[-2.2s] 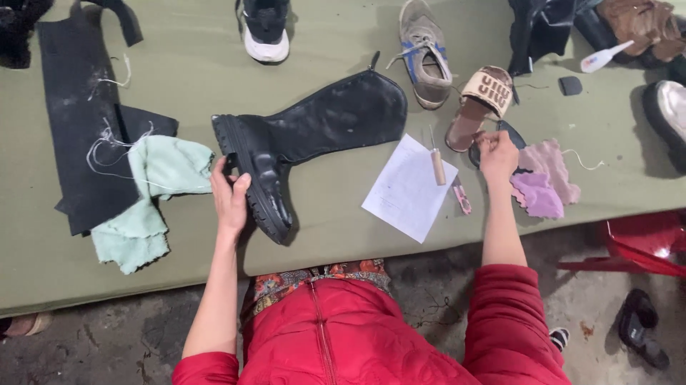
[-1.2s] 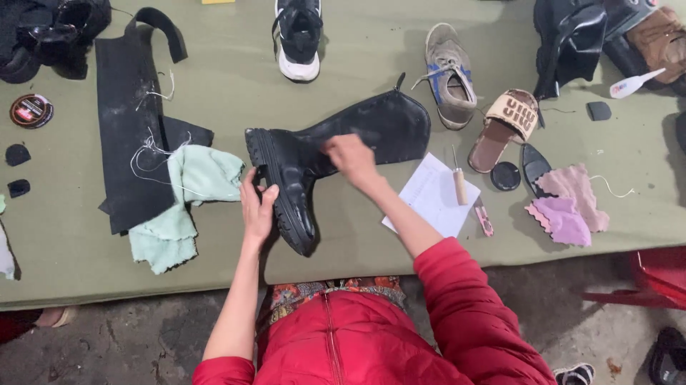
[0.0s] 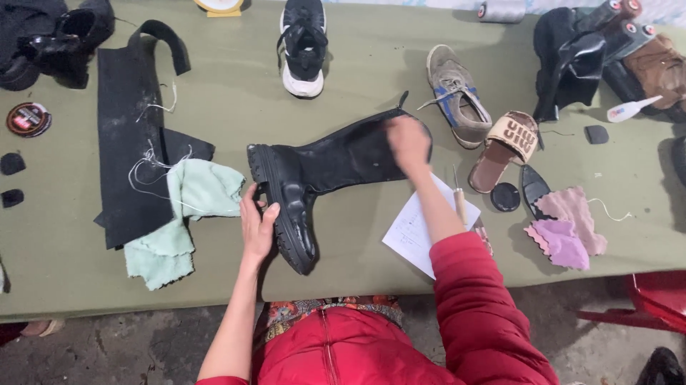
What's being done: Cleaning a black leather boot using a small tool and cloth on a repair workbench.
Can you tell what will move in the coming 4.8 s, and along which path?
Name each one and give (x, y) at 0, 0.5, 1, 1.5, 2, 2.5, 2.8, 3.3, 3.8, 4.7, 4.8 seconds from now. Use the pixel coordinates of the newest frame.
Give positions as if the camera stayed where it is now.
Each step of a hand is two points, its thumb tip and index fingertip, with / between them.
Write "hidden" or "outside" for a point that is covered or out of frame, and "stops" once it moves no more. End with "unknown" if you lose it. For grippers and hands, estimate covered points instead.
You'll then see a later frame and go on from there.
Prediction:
tall black leather boot: (327, 164) (323, 166) (322, 167) (324, 164) (313, 170) (322, 169) (317, 170) (323, 167) (323, 167) (313, 171) (322, 169)
small brown polish applicator: (390, 125) (382, 124) (364, 125) (390, 118) (317, 140) (412, 131) (323, 143) (414, 118) (395, 124) (320, 153) (359, 144)
right hand: (387, 132)/(384, 130) (373, 139)/(370, 140) (357, 134)/(354, 132) (386, 128)/(382, 125) (325, 145)/(323, 139) (409, 134)/(405, 129) (332, 148)/(328, 144) (417, 124)/(415, 118) (394, 129)/(391, 123) (326, 161)/(320, 152) (361, 154)/(356, 145)

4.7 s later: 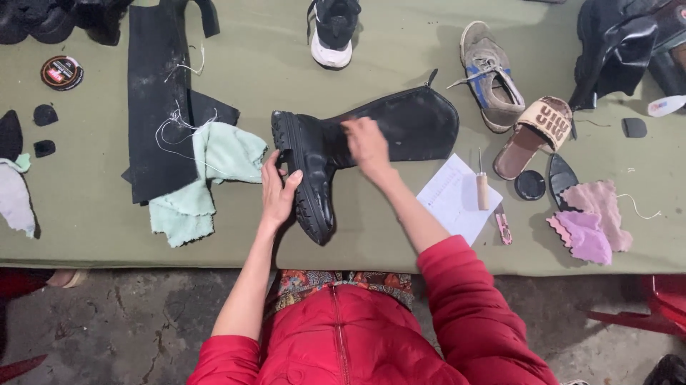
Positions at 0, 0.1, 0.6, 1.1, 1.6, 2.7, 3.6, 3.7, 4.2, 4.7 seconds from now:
small brown polish applicator: (345, 125) (385, 119) (331, 135) (399, 133) (439, 138) (381, 156) (539, 184) (535, 186) (532, 173) (310, 172)
right hand: (350, 134)/(345, 124) (386, 129)/(381, 120) (345, 140)/(341, 130) (412, 128)/(406, 127) (433, 147)/(427, 137) (383, 166)/(379, 155) (537, 193)/(543, 185) (533, 194)/(540, 186) (526, 184)/(532, 175) (331, 170)/(316, 160)

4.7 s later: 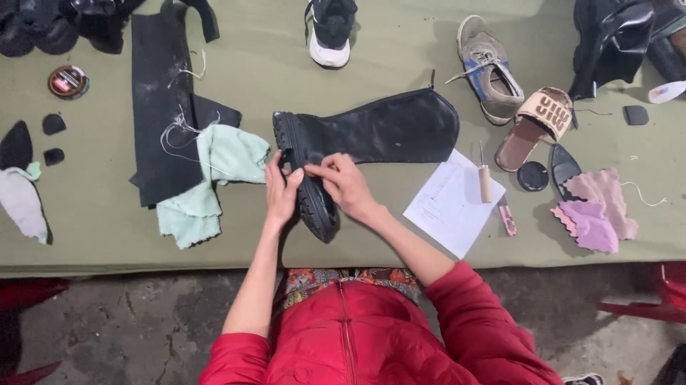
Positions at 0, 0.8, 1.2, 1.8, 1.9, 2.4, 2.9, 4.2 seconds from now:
small brown polish applicator: (312, 169) (312, 122) (319, 115) (328, 134) (311, 139) (333, 213) (332, 221) (317, 193)
right hand: (332, 167)/(317, 158) (321, 131)/(308, 126) (332, 127)/(320, 123) (340, 149)/(329, 147) (329, 142)/(320, 136) (343, 200)/(333, 202) (340, 212)/(332, 212) (325, 199)/(325, 191)

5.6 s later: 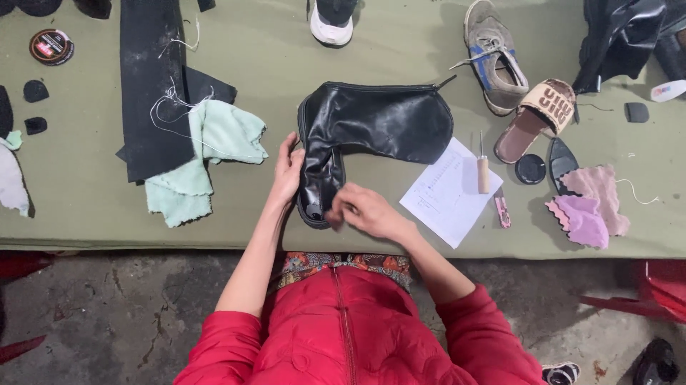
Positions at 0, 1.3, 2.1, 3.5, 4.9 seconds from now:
tall black leather boot: (354, 123) (355, 122) (351, 84) (277, 121) (309, 83)
small brown polish applicator: (333, 218) (333, 175) (314, 89) (332, 127) (363, 75)
left hand: (302, 150)/(294, 135) (312, 151)/(300, 135) (324, 162)/(299, 130) (316, 134)/(304, 138) (329, 103)/(329, 108)
right hand: (342, 203)/(335, 204) (351, 177)/(343, 171) (333, 89)/(337, 93) (342, 130)/(333, 126) (368, 88)/(366, 81)

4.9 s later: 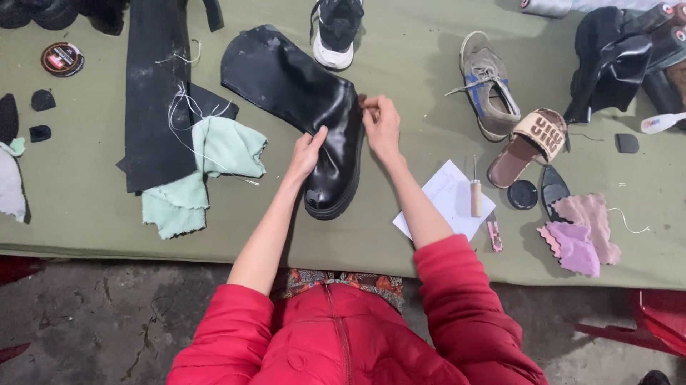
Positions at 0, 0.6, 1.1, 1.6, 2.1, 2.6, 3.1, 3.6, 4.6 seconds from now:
tall black leather boot: (311, 107) (306, 104) (312, 108) (310, 103) (301, 99) (300, 99) (314, 100) (318, 104) (392, 146)
small brown polish applicator: (363, 102) (353, 98) (334, 186) (334, 189) (349, 93) (312, 203) (331, 177) (345, 182) hidden
left hand: (329, 127)/(329, 130) (321, 123)/(326, 129) (333, 128)/(332, 136) (323, 124)/(325, 134) (320, 120)/(323, 133) (320, 122)/(323, 135) (331, 128)/(330, 137) (339, 123)/(329, 122) (378, 149)/(387, 124)
right hand: (368, 114)/(366, 107) (359, 108)/(354, 101) (341, 189)/(333, 188) (341, 190)/(332, 189) (357, 101)/(352, 96) (326, 196)/(318, 194) (340, 179)/(334, 175) (353, 192)/(346, 178) (352, 196)/(351, 186)

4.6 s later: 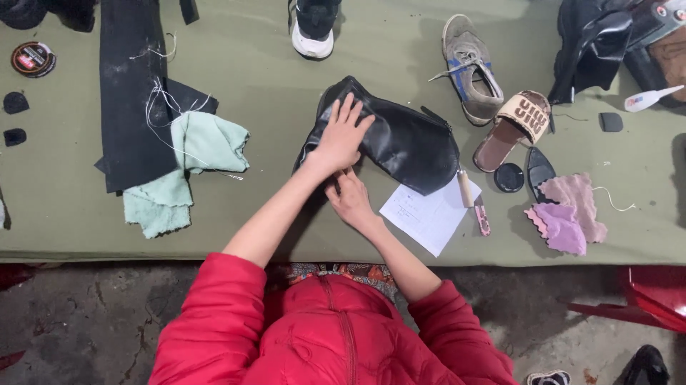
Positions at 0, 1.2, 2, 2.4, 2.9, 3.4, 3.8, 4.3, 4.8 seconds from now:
tall black leather boot: (370, 134) (349, 94) (366, 113) (344, 113) (353, 115) (369, 125) (380, 125) (381, 124) (372, 123)
small brown polish applicator: hidden (528, 169) (502, 144) (341, 84) (328, 104) (354, 80) (344, 109) (342, 108) (317, 181)
left hand: (357, 137)/(364, 112) (313, 160)/(274, 119) (319, 177)/(297, 143) (316, 181)/(289, 147) (321, 180)/(299, 148) (326, 181)/(325, 152) (323, 179)/(327, 153) (323, 181)/(318, 148) (325, 185)/(306, 150)
right hand: (333, 185)/(332, 176) (531, 176)/(537, 171) (501, 150)/(504, 141) (351, 96)/(347, 85) (340, 108)/(335, 104) (361, 87)/(358, 80) (350, 121)/(344, 117) (349, 122)/(337, 109) (323, 179)/(315, 173)

